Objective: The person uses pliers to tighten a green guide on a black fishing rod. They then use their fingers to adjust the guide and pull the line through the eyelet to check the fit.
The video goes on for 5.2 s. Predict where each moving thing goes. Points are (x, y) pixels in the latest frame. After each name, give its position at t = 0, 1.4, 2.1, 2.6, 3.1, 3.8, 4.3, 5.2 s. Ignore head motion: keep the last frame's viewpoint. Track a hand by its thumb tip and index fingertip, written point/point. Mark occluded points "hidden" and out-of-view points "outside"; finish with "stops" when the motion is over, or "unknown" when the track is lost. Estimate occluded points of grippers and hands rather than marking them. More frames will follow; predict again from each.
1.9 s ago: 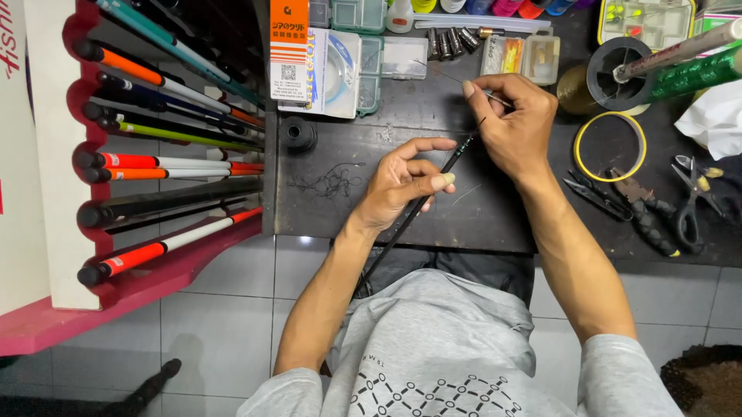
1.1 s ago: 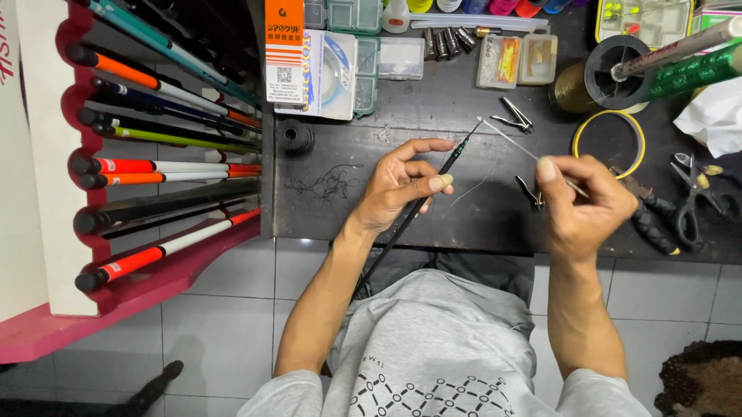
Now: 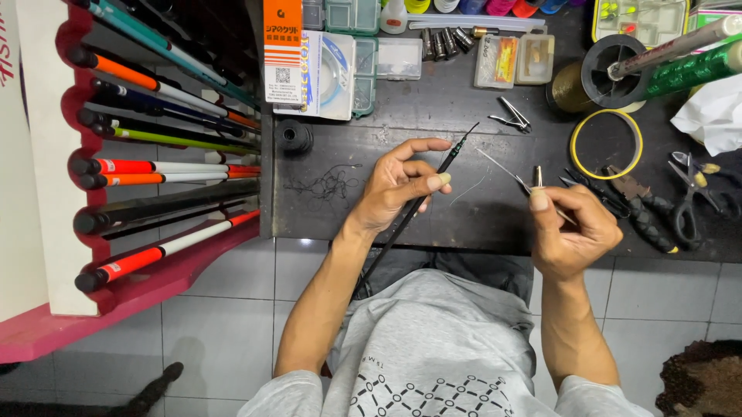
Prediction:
black fishing rod with green-wrapped tip: (413, 210) (409, 211) (410, 212) (409, 211) (413, 216) (447, 282) (445, 287) (498, 243)
long thin metal needle tool: (525, 185) (437, 101) (485, 111) stops
metal nail clipper: (536, 181) (536, 181) (536, 181) (536, 181) (547, 203) (706, 184) hidden hidden
left hand: (444, 182)/(449, 146) (440, 181)/(444, 145) (442, 181)/(447, 148) (436, 176)/(449, 144) (440, 172)/(448, 146) (530, 205)/(527, 155) (549, 205)/(540, 151) (641, 150)/(597, 107)
right hand: (538, 192)/(537, 196) (436, 116)/(441, 119) (477, 115)/(485, 128) (559, 162)/(562, 183) (521, 197)/(533, 183) (613, 158)/(623, 168) outside outside

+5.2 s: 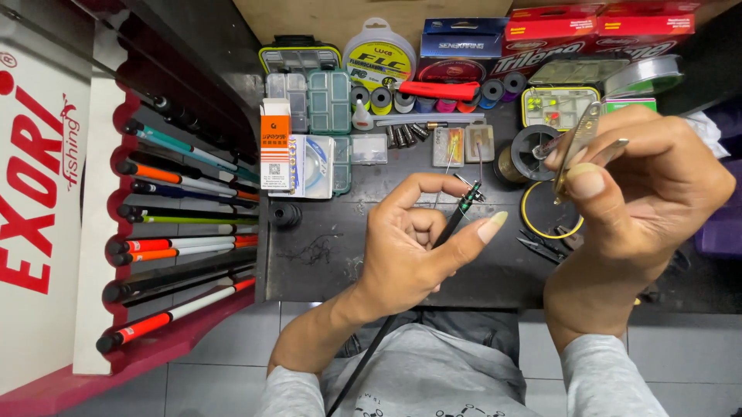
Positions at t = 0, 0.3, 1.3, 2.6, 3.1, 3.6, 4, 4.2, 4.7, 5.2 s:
black fishing rod with green-wrapped tip: (406, 297) (416, 280) (440, 236) (421, 224) stops
metal nail clipper: (582, 147) (593, 142) (652, 81) (549, 84) (547, 87) (545, 86) (542, 96) (542, 97) (544, 97) (578, 87)
left hand: (490, 226)/(466, 196) (497, 206)/(484, 194) (529, 162)/(531, 174) (503, 161)/(508, 177) (502, 163)/(503, 184) (504, 165)/(501, 185) (505, 168)/(505, 189) (505, 169)/(506, 191) (508, 168)/(506, 190) (510, 170)/(512, 190)
right hand: (576, 161)/(590, 168) (583, 164)/(584, 168) (666, 159)/(725, 85) (529, 177)/(594, 140) (523, 183)/(592, 142) (521, 177)/(589, 138) (521, 171)/(585, 143) (526, 169)/(584, 144) (528, 164)/(584, 143) (556, 176)/(625, 130)

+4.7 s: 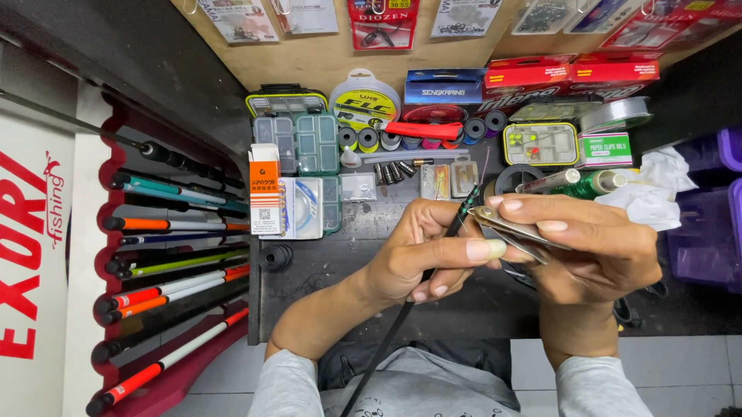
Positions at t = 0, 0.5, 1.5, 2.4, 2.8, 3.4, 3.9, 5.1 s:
black fishing rod with green-wrapped tip: (409, 303) (412, 305) (386, 296) (401, 297) (426, 316) (408, 326) (415, 313) (412, 303)
metal nail clipper: (517, 232) (546, 224) (497, 220) (575, 295) (647, 272) (577, 226) (550, 206) (523, 239)
left hand: (490, 250)/(489, 268) (492, 251)/(495, 266) (465, 213)/(473, 214) (468, 211)/(470, 211) (496, 241)/(508, 240) (488, 243)/(479, 201) (484, 237)/(484, 227) (476, 236)/(461, 233)
right hand: (509, 239)/(559, 228) (535, 252)/(596, 218) (465, 224)/(461, 212) (563, 287)/(568, 275) (633, 247)/(633, 262) (599, 271)/(584, 208) (567, 230)/(553, 198) (511, 268)/(583, 244)

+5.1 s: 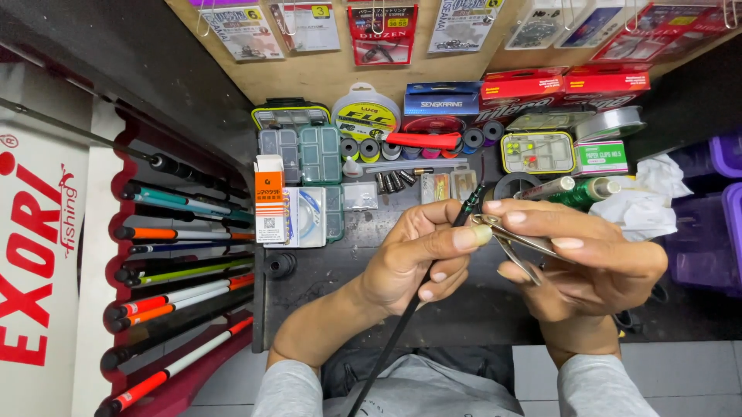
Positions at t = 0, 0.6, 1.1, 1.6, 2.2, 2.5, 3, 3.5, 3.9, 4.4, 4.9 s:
black fishing rod with green-wrapped tip: (413, 305) (412, 305) (412, 304) (412, 305) (412, 305) (412, 305) (410, 308) (408, 309) (410, 310) (421, 336) (393, 386)
metal nail clipper: (517, 242) (513, 240) (512, 240) (511, 241) (511, 241) (512, 240) (545, 245) (551, 250) (560, 251) (623, 281) (643, 335)
left hand: (473, 240)/(459, 237) (472, 242)/(456, 248) (472, 244)/(467, 246) (472, 243)/(462, 248) (472, 241)/(465, 243) (472, 240)/(468, 240) (476, 250)/(477, 254) (479, 253)/(482, 254) (485, 262)/(474, 257) (511, 290)/(493, 288) (458, 312)/(426, 306)
right hand: (506, 270)/(573, 245) (500, 272)/(566, 248) (502, 272)/(561, 250) (499, 269)/(557, 250) (499, 265)/(554, 252) (496, 257)/(548, 250) (524, 283)/(601, 250) (531, 294)/(609, 255) (539, 295)/(623, 255) (602, 326)/(697, 298) (638, 368)/(732, 350)

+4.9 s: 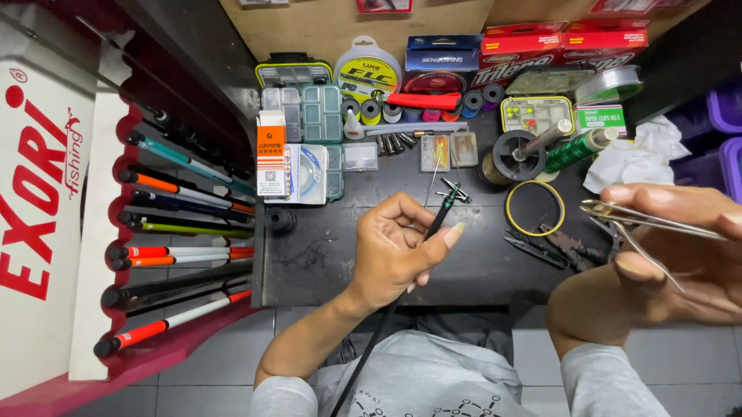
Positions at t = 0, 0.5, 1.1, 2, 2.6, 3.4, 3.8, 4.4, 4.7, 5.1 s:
black fishing rod with green-wrapped tip: (392, 307) (387, 329) (404, 345) (413, 356) (416, 354) (416, 350) (414, 348) stops
metal nail clipper: (643, 227) (554, 237) (545, 211) (553, 229) (561, 228) (554, 233) (546, 250) (531, 287) (521, 286) (518, 284)
left hand: (457, 231)/(426, 231) (448, 255)/(433, 238) (458, 282)/(450, 261) (460, 295)/(466, 274) (463, 293)/(466, 274) (459, 289)/(471, 271) (453, 286)/(473, 268) (444, 284)/(473, 261) (449, 288)/(468, 260) (454, 291)/(462, 258)
right hand: (639, 265)/(734, 219) (566, 250)/(552, 238) (505, 254)/(544, 206) (500, 251)/(552, 230) (520, 263)/(560, 230) (498, 251)/(549, 241) (580, 273)/(548, 257) (517, 319)/(585, 299) (502, 313)/(571, 301) (499, 311)/(568, 295)

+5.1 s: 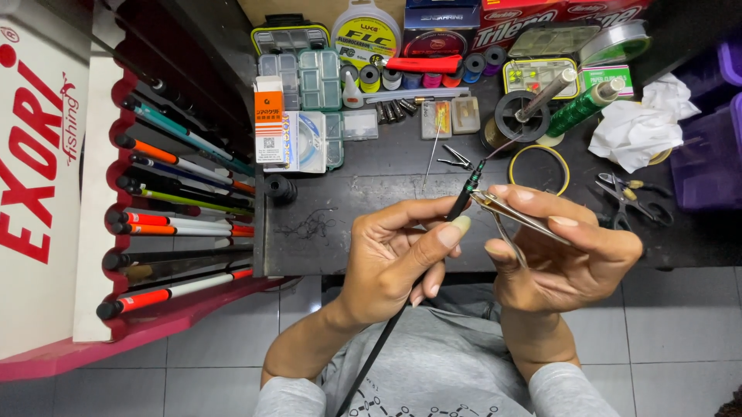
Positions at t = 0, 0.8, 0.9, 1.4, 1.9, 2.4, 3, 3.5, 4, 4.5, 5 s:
metal nail clipper: (516, 221) (538, 207) (547, 206) (546, 220) (533, 195) (548, 210) (524, 195) (542, 209) (523, 215) (518, 217) (517, 221)
left hand: (452, 235)/(461, 205) (454, 235)/(457, 206) (455, 237)/(455, 210) (451, 233)/(464, 212) (453, 232)/(447, 197) (454, 231)/(447, 200) (450, 232)/(454, 214) (451, 237)/(454, 218) stops
right hand: (497, 250)/(567, 227) (521, 228)/(589, 218) (528, 227)/(599, 218) (556, 251)/(588, 203) (489, 186)/(505, 164) (496, 193)/(529, 175) (543, 204)/(530, 197) (536, 228)/(600, 191) (513, 245)/(583, 222) (508, 250)/(582, 224) (506, 250)/(579, 230)

